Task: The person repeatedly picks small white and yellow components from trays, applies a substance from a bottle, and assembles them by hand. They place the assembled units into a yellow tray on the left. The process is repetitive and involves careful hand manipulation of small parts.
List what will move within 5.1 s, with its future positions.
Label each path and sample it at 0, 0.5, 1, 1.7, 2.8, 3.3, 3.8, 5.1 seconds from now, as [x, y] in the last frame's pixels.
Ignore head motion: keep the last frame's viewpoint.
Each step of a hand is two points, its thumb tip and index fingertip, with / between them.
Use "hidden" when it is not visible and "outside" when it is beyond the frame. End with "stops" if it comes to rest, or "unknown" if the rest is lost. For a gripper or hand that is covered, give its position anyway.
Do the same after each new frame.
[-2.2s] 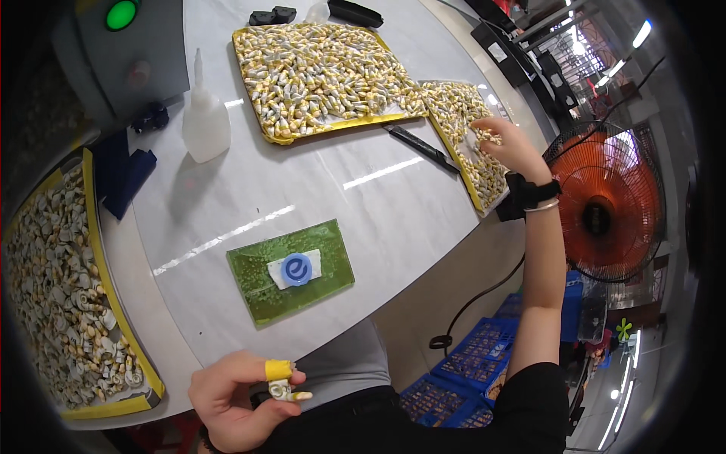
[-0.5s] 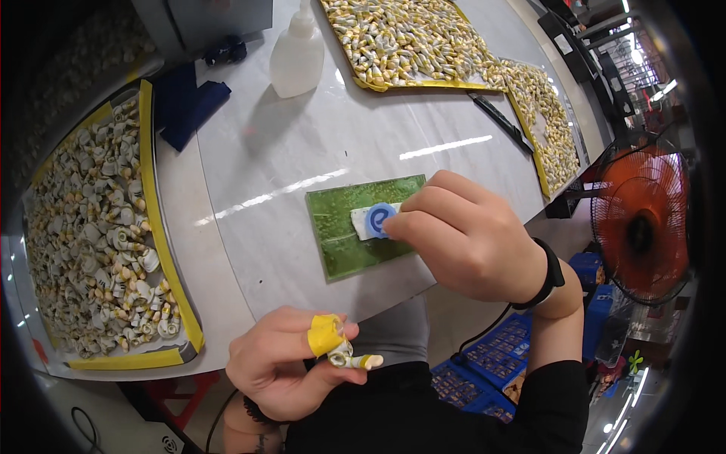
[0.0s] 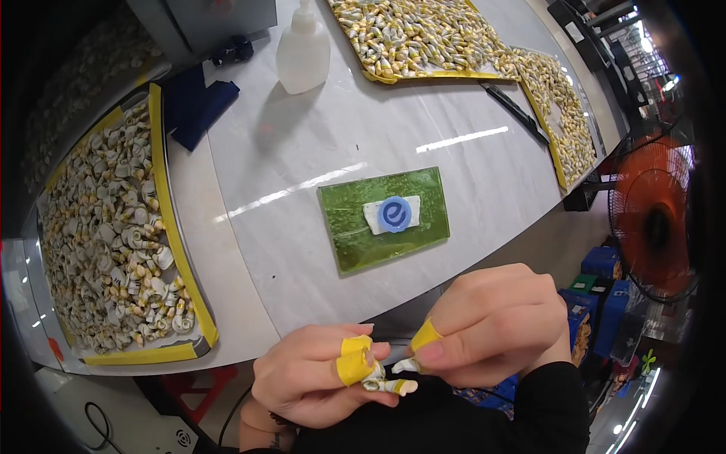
white figurine torso: [373, 379] [385, 385] [377, 364] [385, 374] [389, 367] [406, 380] [411, 378] [382, 377]
small white and yellow figurine limb: [406, 365] [399, 373] [394, 364] [391, 377] [396, 364] [427, 374] [430, 362] [397, 383]
left hand: [408, 398]/[373, 355] [420, 394]/[382, 367] [405, 372]/[377, 339] [393, 389]/[387, 365] [392, 384]/[389, 356] [411, 406]/[393, 366] [420, 400]/[396, 368] [386, 397]/[374, 366]
right hand: [427, 355]/[420, 350] [410, 367]/[417, 361] [409, 358]/[406, 352] [399, 401]/[405, 375] [404, 388]/[408, 364] [420, 389]/[425, 368] [427, 385]/[431, 363] [393, 397]/[391, 376]

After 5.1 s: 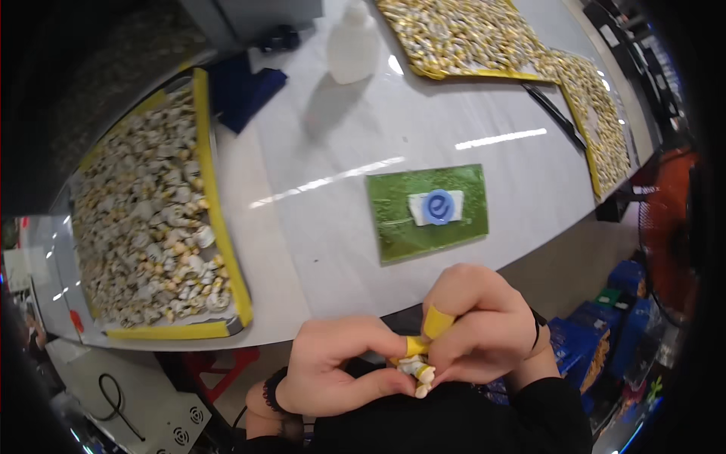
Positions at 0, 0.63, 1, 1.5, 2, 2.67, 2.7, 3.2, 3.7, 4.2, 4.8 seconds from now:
white figurine torso: hidden hidden hidden hidden hidden [380, 409] [385, 412] [402, 384] [393, 354] [404, 349] [415, 351]
left hand: [412, 387]/[405, 356] [178, 268]/[149, 204] [109, 114]/[110, 84] [95, 88]/[98, 88] outside/[405, 440] [378, 427]/[418, 395] [379, 431]/[418, 402] [398, 405]/[413, 365] [375, 376]/[398, 340] [387, 347]/[410, 337] [396, 339]/[421, 348]
right hand: [420, 387]/[421, 365] [502, 271]/[506, 259] [498, 267]/[502, 256] [506, 271]/[514, 260] [529, 66]/[528, 56] [536, 91]/[531, 81] [528, 115]/[522, 99] [490, 211]/[475, 201] [473, 219]/[456, 209] [475, 247]/[475, 243] [445, 334]/[443, 323]

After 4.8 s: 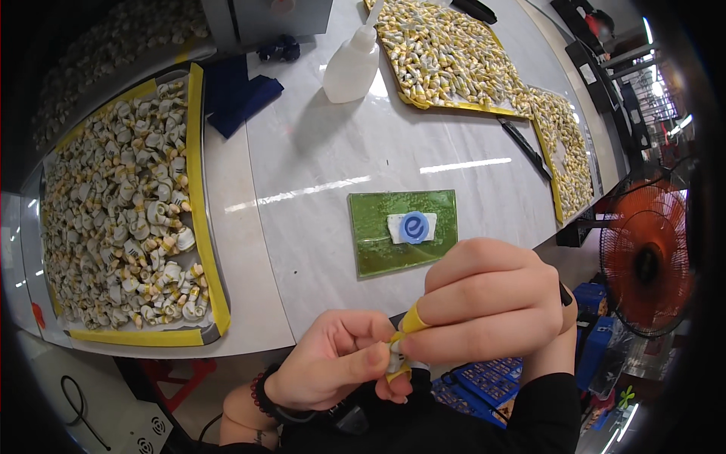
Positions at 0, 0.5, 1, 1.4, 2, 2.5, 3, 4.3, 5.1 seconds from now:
white figurine torso: [394, 360] [390, 362] [403, 374] [402, 374] [406, 367] [404, 371] [388, 373] [343, 354] [342, 380]
small white and yellow figurine limb: hidden [407, 366] [426, 380] [425, 379] [425, 376] [422, 382] [412, 381] [359, 374] [362, 400]
left hand: [377, 348]/[397, 357] [396, 379]/[395, 350] [417, 385]/[399, 361] [418, 381]/[397, 364] [406, 399]/[389, 364] [404, 394]/[389, 377] [400, 398]/[387, 341] [354, 378]/[346, 329] [352, 407]/[349, 360]
right hand: [425, 341]/[426, 330] [434, 353]/[428, 345] [451, 367]/[441, 375] [448, 367]/[438, 372] [447, 369]/[442, 361] [442, 382]/[438, 371] [453, 381]/[441, 367] [566, 166]/[565, 159] [450, 240]/[440, 224]

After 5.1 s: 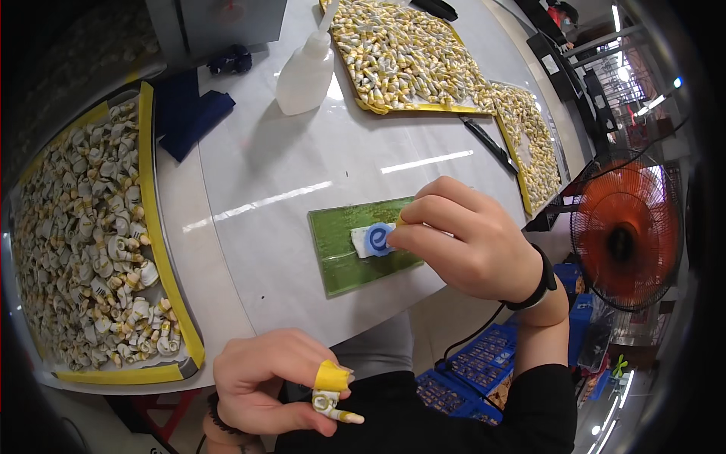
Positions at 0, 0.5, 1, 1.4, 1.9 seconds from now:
white figurine torso: [326, 401] [331, 393] [361, 395] [366, 400] [360, 375]
small white and yellow figurine limb: [348, 418] [360, 404] [389, 402] [390, 407] [382, 398]
small white and yellow figurine limb: hidden [399, 274] [380, 383] [381, 389] [380, 377]
left hand: [340, 426]/[329, 380] [361, 415]/[334, 368] [387, 403]/[367, 376] [386, 402]/[366, 382] [389, 391]/[366, 356]
right hand: [418, 247]/[406, 233] [419, 277]/[415, 265] [389, 379]/[390, 372] [385, 383]/[399, 381] [394, 389]/[391, 366]

